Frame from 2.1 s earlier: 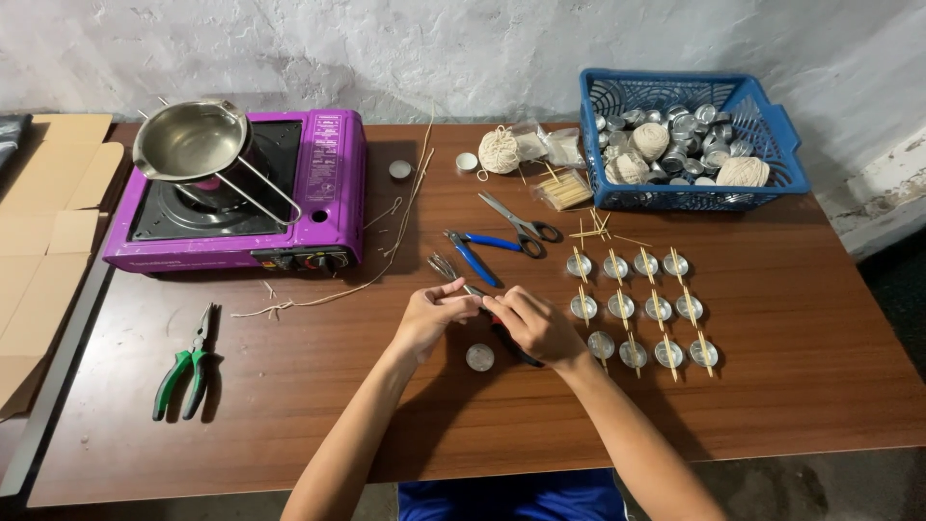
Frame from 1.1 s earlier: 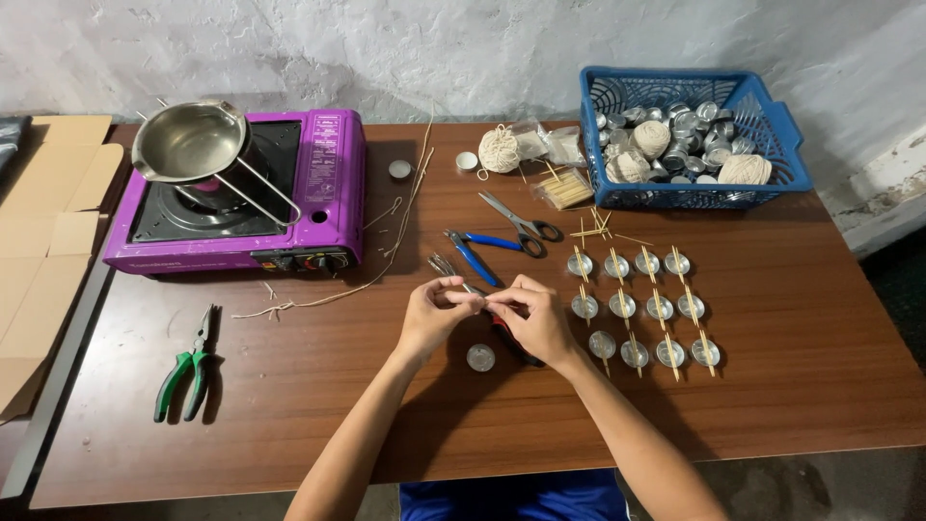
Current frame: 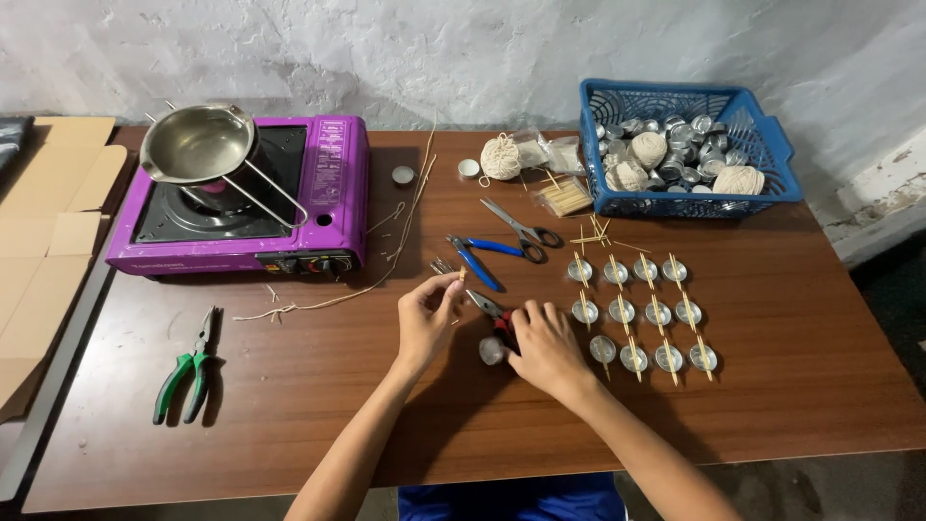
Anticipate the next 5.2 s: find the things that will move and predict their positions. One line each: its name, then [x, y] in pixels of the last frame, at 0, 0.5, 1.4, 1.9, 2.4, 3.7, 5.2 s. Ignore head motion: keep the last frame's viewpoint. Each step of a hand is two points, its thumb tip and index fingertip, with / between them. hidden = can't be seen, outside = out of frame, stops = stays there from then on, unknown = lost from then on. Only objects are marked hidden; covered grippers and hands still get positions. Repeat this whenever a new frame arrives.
red and black pliers: [501, 321] [517, 312] [515, 319] [514, 321] [509, 319] [510, 315] [530, 337]
aluminium tealight cup: [492, 350] [472, 325] stops
wooden wick-holder stick: [460, 282] [473, 284] [472, 293] [474, 294] [473, 293] [475, 291] [502, 304]
left hand: [461, 283]/[465, 274] [471, 292]/[468, 277] [476, 297]/[469, 281] [486, 288]/[486, 291] [482, 291]/[483, 291] [483, 292]/[486, 288] [500, 306]/[503, 303]
right hand: [509, 354]/[518, 326] [515, 328]/[528, 328] [516, 334]/[525, 342] [519, 336]/[525, 343] [513, 337]/[523, 341] [511, 332]/[523, 342] [510, 307]/[508, 302]

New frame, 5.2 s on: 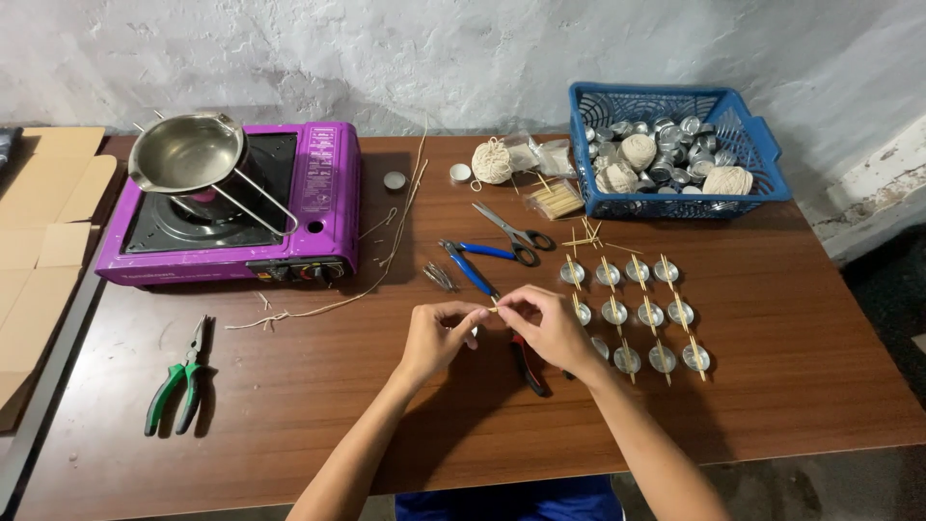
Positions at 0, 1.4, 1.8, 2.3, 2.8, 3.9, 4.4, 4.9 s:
left hand: [489, 310]/[493, 307] [438, 336]/[430, 326] [432, 330]/[424, 327] [470, 302]/[468, 296] [468, 297]/[465, 291] [481, 313]/[453, 293] [487, 310]/[479, 297] [485, 306]/[482, 308]

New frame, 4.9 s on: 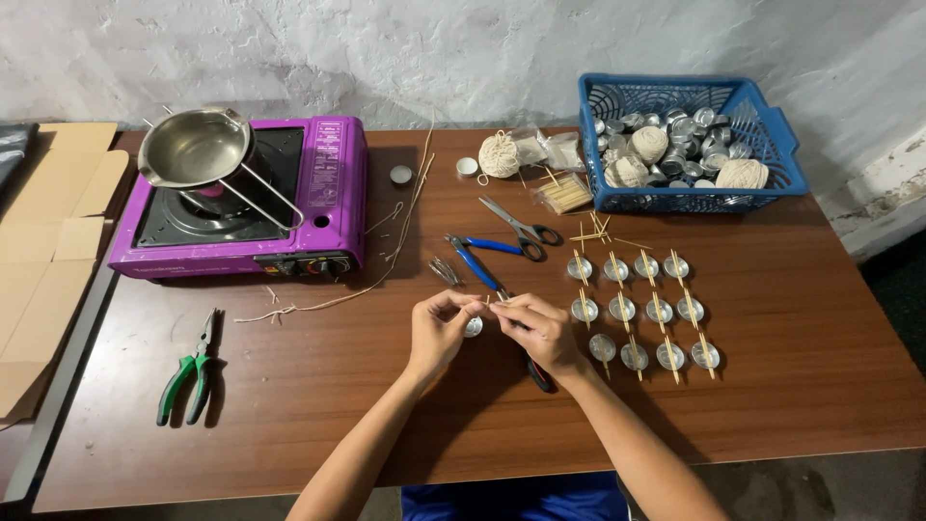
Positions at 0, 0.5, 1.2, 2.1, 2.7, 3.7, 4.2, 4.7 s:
wooden wick-holder stick: [486, 304] [485, 302] [483, 302] [472, 311] [474, 320] [467, 323] stops
left hand: [489, 302]/[485, 304] [486, 297]/[482, 298] [483, 298]/[478, 296] [457, 314]/[467, 311] [458, 315]/[466, 314] [457, 307]/[463, 318] [461, 309]/[463, 306] [459, 316]/[447, 302]
right hand: [498, 311]/[489, 310] [495, 309]/[489, 310] [493, 308]/[486, 306] [483, 318]/[477, 315] [480, 333]/[479, 332] [466, 349]/[470, 341] [483, 334]/[478, 314] [485, 346]/[481, 313]

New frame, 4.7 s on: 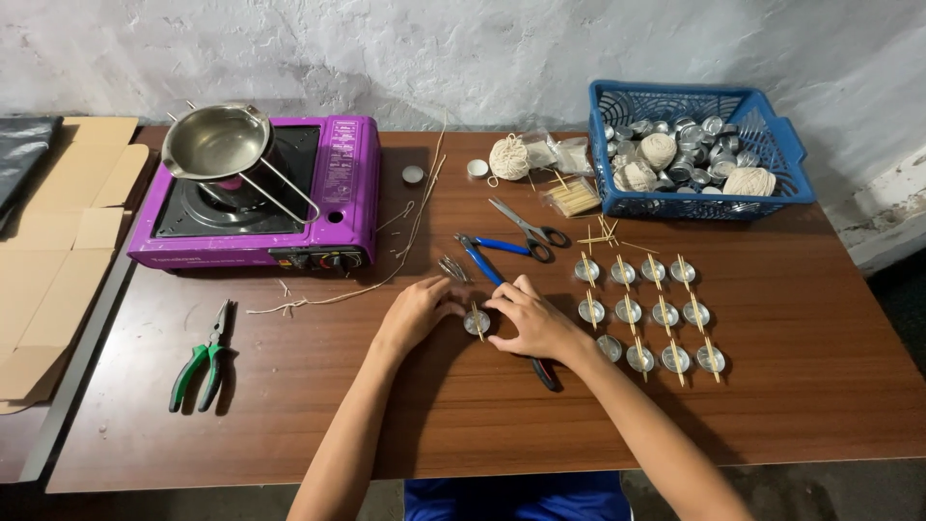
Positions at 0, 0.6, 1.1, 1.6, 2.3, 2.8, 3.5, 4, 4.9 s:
aluminium tealight cup: [476, 323] [478, 322] [603, 294] [724, 278] [716, 268] stops
aluminium tealight cup: hidden hidden hidden hidden hidden hidden [689, 162] [709, 148] [685, 179]
wooden wick-holder stick: [476, 321] [478, 321] [601, 293] [723, 277] [716, 269] stops
left hand: [468, 312]/[457, 297] [468, 350]/[469, 301] [486, 331]/[476, 300] [487, 325]/[481, 296] [491, 326]/[481, 300] [529, 298]/[522, 286] [530, 288]/[526, 286] [527, 286]/[521, 282] [518, 287]/[514, 281]
right hand: [494, 342]/[490, 310] [490, 336]/[487, 312] [611, 311]/[613, 287] [731, 293]/[732, 274] [729, 282]/[724, 259] [752, 200]/[746, 187] [685, 174]/[678, 157] [694, 161]/[697, 142] [690, 192]/[666, 169]

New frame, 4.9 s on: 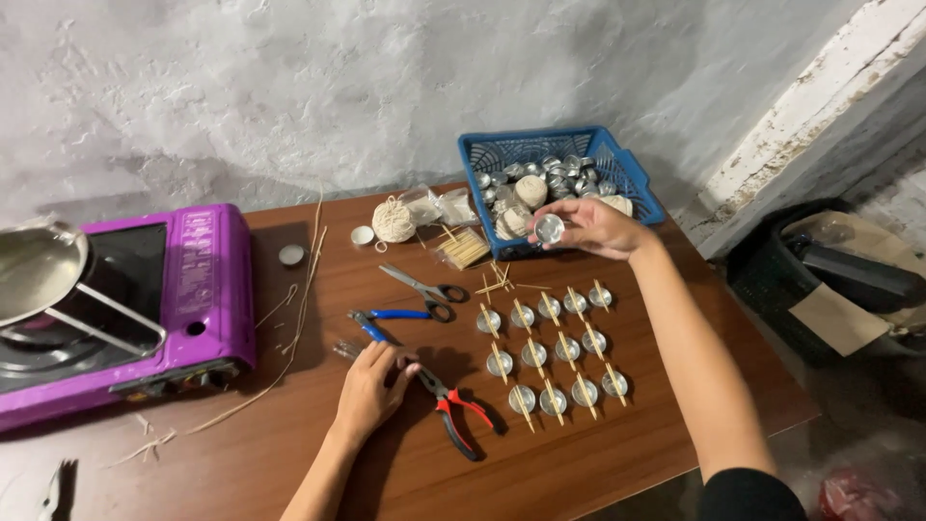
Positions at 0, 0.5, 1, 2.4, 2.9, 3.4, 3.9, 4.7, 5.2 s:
blue-handled cutters: [382, 321] [382, 321] [382, 321] [382, 321] [382, 321] [377, 320] [402, 333] stops
aluminium tealight cup: [550, 229] [415, 420] [383, 457] stops
small packet of metal wick tabs: [347, 350] [347, 350] [339, 354] [343, 347] [339, 344] [326, 342] stops
left hand: [417, 364]/[411, 357] [340, 370]/[328, 360] [343, 371]/[336, 358] [364, 343]/[358, 343] [355, 340]/[348, 339] [340, 337]/[336, 339] [335, 337]/[333, 340] [339, 339]/[338, 354] [341, 340]/[340, 357]
right hand: [556, 242]/[532, 221] [415, 448]/[411, 403] [381, 446]/[379, 409] [375, 340]/[377, 333] [427, 367]/[428, 354] [376, 347]/[393, 308] [391, 359]/[403, 330] [392, 357]/[402, 337] [396, 358]/[403, 341]

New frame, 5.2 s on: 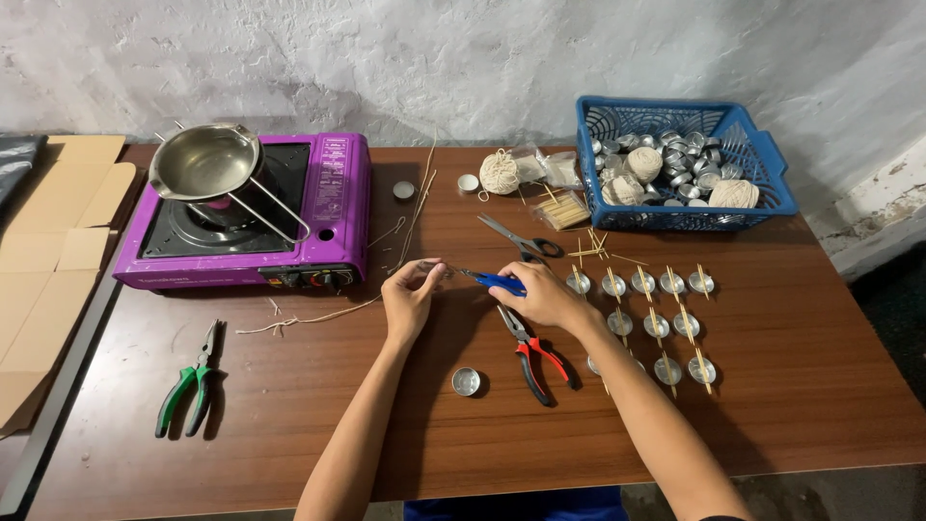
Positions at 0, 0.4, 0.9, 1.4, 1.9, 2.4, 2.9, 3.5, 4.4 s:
blue-handled cutters: [498, 282] [496, 285] [495, 291] [492, 298] [494, 301] [494, 301] [500, 291] [477, 276] [483, 277]
left hand: [449, 267]/[445, 282] [444, 262]/[441, 276] [445, 262]/[442, 269] [433, 254]/[431, 251] [427, 257]/[425, 254] [430, 256]/[426, 252] [428, 265]/[419, 262] [449, 285]/[437, 277] [478, 361]/[472, 344]
right hand: [493, 294]/[500, 281] [491, 294]/[496, 284] [495, 299]/[502, 293] [489, 308]/[496, 305] [488, 306]/[492, 313] [490, 311]/[493, 313] [498, 311]/[510, 288] [482, 295]/[486, 261] [496, 369]/[503, 346]

